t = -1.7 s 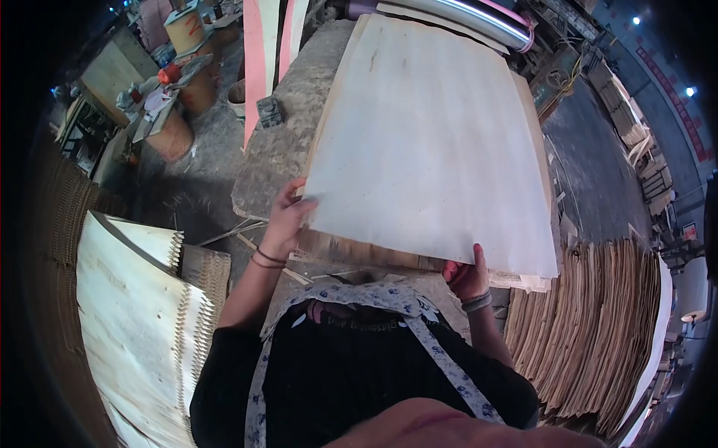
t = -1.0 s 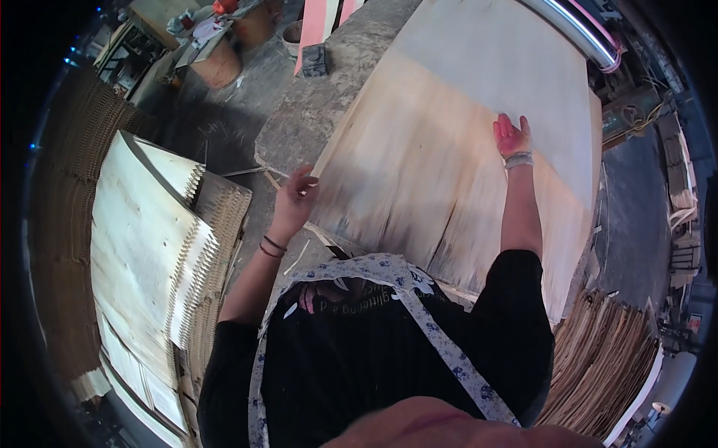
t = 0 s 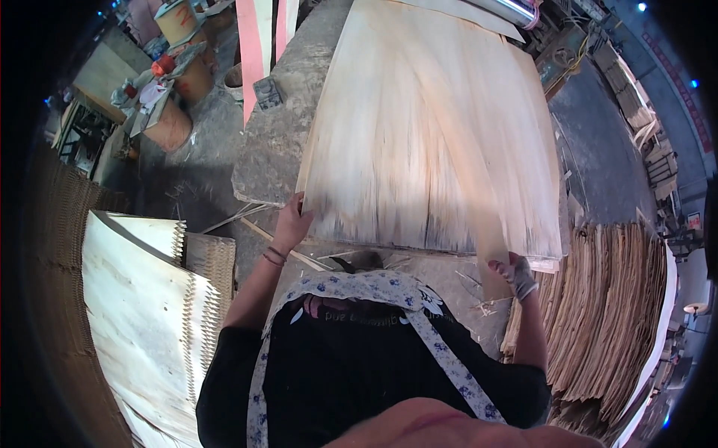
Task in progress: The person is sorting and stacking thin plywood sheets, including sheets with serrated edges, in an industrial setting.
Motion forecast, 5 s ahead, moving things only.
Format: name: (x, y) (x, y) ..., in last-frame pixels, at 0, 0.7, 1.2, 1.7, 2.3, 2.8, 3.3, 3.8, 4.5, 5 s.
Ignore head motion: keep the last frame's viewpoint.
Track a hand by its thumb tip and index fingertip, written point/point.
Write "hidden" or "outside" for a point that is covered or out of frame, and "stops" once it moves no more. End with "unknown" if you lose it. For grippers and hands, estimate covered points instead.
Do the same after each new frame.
long thin veneer strip: (462, 151) (432, 39) (416, 6) (416, 6) hidden hidden hidden hidden hidden hidden
split veneer sheet with dark end: (415, 134) (415, 134) (415, 134) (412, 104) (426, 95) (422, 43) (429, 24) (429, 24) hidden hidden
pale veneer sheet with orange stains: hidden hidden hidden hidden (375, 226) (375, 226) (375, 226) (421, 124) (423, 69) (430, 24)
left hand: (311, 212)/(306, 195) (304, 217)/(296, 202) (303, 219)/(299, 203) (305, 186)/(308, 175) (274, 193)/(272, 181) (286, 216)/(280, 203) (295, 215)/(292, 198) (284, 176)/(287, 160) (278, 200)/(276, 187) (301, 217)/(290, 201)
right hand: (501, 260)/(498, 256) (437, 99)/(428, 99) (427, 100)/(420, 104) (453, 230)/(432, 247) (456, 192)/(443, 196) (429, 92)/(419, 97) (433, 159)/(419, 159) (450, 243)/(420, 256) (433, 147)/(426, 148) (424, 112)/(418, 115)

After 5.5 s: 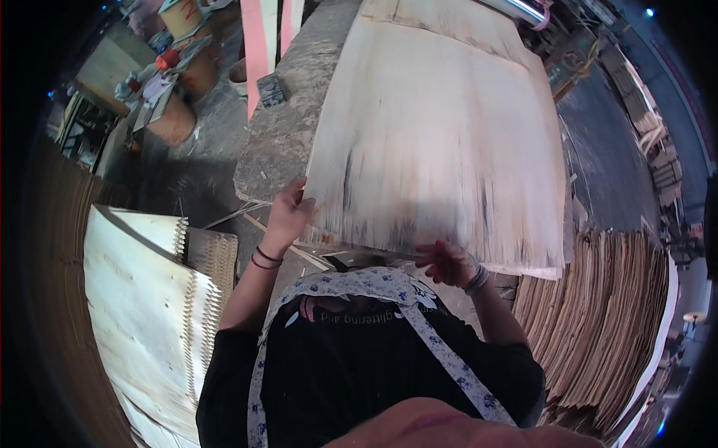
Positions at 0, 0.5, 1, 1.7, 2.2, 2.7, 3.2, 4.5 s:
pale veneer sheet with dark streaks: (438, 140) (439, 126) (441, 70) (451, 28) (451, 28) hidden hidden hidden
pale veneer sheet with blue-grey streaks: hidden (352, 240) (352, 240) (352, 240) (437, 135) (437, 108) (441, 44) (472, 1)
cream veneer sheet with small knots: hidden hidden hidden hidden hidden (378, 235) (378, 235) (440, 123)
left hand: (310, 201)/(317, 183) (288, 190)/(294, 170) (289, 204)/(285, 188) (313, 215)/(306, 202) (305, 189)/(303, 175) (288, 194)/(285, 179) (305, 219)/(297, 204) (278, 198)/(276, 182)
right hand: (445, 240)/(421, 247) (468, 237)/(441, 242) (444, 138)/(439, 140) (437, 187)/(431, 176) (448, 256)/(421, 266) (451, 201)/(438, 210) (436, 90)/(424, 95) (439, 223)/(424, 235)

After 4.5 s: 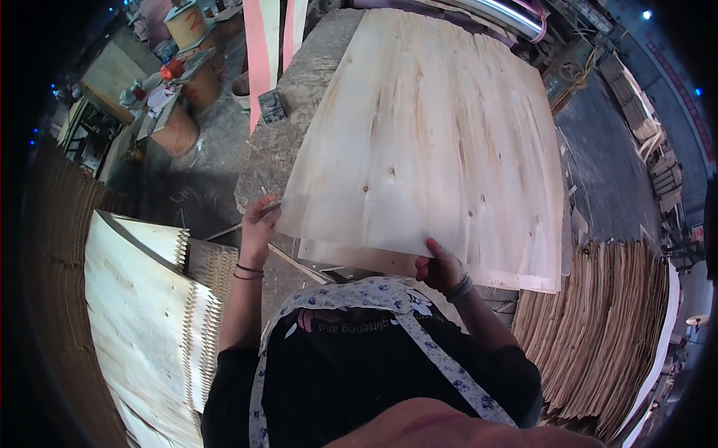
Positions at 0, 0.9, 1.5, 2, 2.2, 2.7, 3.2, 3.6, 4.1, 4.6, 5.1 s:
cream veneer sheet with small knots: (432, 140) (431, 42) (431, 42) hidden hidden hidden hidden hidden hidden hidden hidden
white speckled veneer sheet: (365, 260) (365, 260) (429, 168) (437, 126) (437, 93) (436, 49) (436, 49) (436, 49) hidden hidden hidden
smooth tan veneer sheet: hidden hidden hidden (379, 246) (379, 246) (379, 246) (420, 165) (414, 156) (415, 109) (426, 78) (431, 94)
left hand: (278, 213)/(277, 198) (314, 242)/(303, 226) (311, 217)/(310, 200) (290, 226)/(287, 210) (297, 230)/(292, 215) (314, 241)/(307, 223) (321, 222)/(317, 207) (287, 210)/(285, 194) (292, 228)/(289, 214) (308, 244)/(306, 233) (315, 214)/(312, 202)
right hand: (436, 237)/(421, 249) (417, 150)/(410, 151) (449, 270)/(423, 281) (455, 217)/(445, 222) (450, 177)/(447, 179) (436, 132)/(427, 134) (442, 259)/(423, 275) (457, 266)/(437, 273) (454, 192)/(447, 193) (450, 127)/(441, 130) (511, 200)/(501, 197)

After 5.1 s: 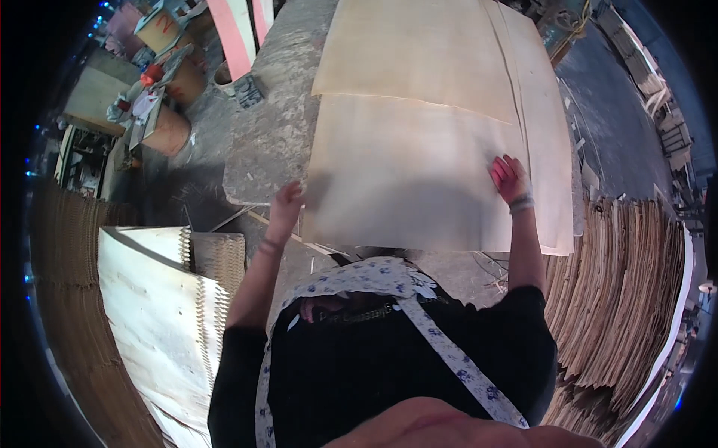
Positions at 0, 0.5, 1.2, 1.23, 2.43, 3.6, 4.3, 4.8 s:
smooth tan veneer sheet: (413, 50) (406, 33) (430, 34) (431, 42) (427, 82) (422, 85) (400, 96) (439, 67)
left hand: (302, 194)/(297, 182) (320, 95)/(309, 96) (360, 99)/(365, 106) (369, 120)/(374, 127) (279, 220)/(295, 199) (290, 190)/(297, 189) (287, 227)/(289, 199) (364, 124)/(372, 119)
right hand: (514, 158)/(503, 155) (487, 171)/(470, 169) (495, 143)/(463, 136) (499, 148)/(467, 139) (385, 183)/(384, 194) (491, 134)/(487, 136) (529, 225)/(522, 223) (478, 199)/(450, 193)

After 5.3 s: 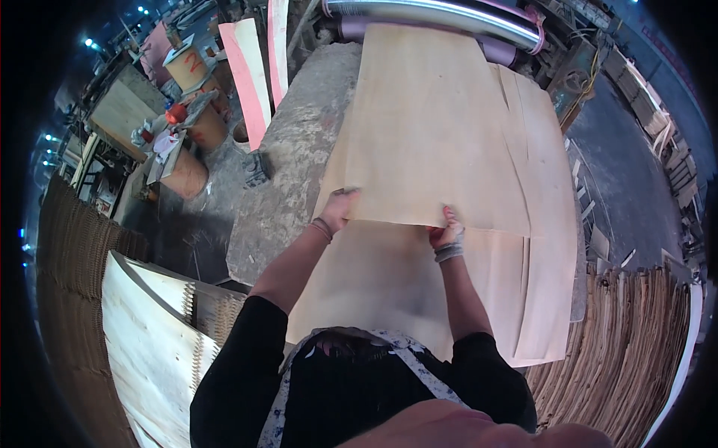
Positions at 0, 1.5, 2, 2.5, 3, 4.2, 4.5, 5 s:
smooth tan veneer sheet: (429, 129) (430, 56) hidden hidden hidden hidden hidden hidden
narrow tan veneer piece: (546, 202) (551, 256) (555, 246) (544, 225) (550, 211) (415, 89) (370, 77) (370, 77)
tan veneer sheet with long crack: (398, 274) (398, 274) (398, 274) (398, 274) (398, 274) (398, 274) (398, 274) (431, 207)
left hand: (362, 192)/(366, 189) (334, 271)/(333, 250) (335, 268)/(333, 248) (338, 270)/(336, 251) (339, 272)/(336, 252) (310, 311)/(295, 291) (303, 307)/(291, 291) (312, 301)/(316, 293)
right hand: (441, 217)/(442, 206) (564, 347)/(558, 346) (572, 326)/(564, 329) (568, 288)/(556, 286) (539, 272)/(525, 272) (419, 145)/(411, 153) (399, 213)/(393, 211) (471, 339)/(451, 341)

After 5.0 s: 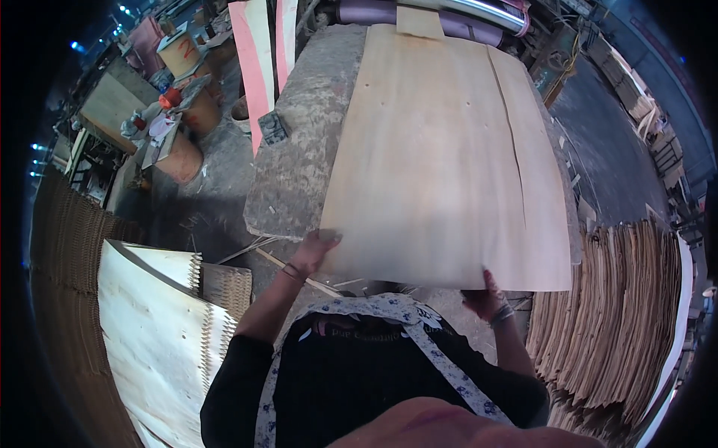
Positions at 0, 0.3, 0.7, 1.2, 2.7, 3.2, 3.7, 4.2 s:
tan veneer sheet with long crack: (440, 157) (434, 161) (440, 134) (468, 120) (490, 35) (490, 35) hidden hidden
pinkish tan veneer sheet: hidden hidden hidden hidden (440, 157) (444, 124) (445, 114) (434, 78)
left hand: (340, 240)/(342, 235) (345, 266)/(345, 260) (341, 195)/(345, 192) (313, 180)/(317, 174) (324, 187)/(320, 194) (330, 172)/(330, 166) (322, 174)/(323, 169) (334, 215)/(331, 213)
right hand: (487, 272)/(467, 279) (491, 279)/(485, 277) (495, 213)/(489, 213) (485, 198)/(467, 201) (448, 183)/(434, 187) (459, 212)/(437, 224) (468, 190)/(449, 198) (451, 140)/(444, 140)

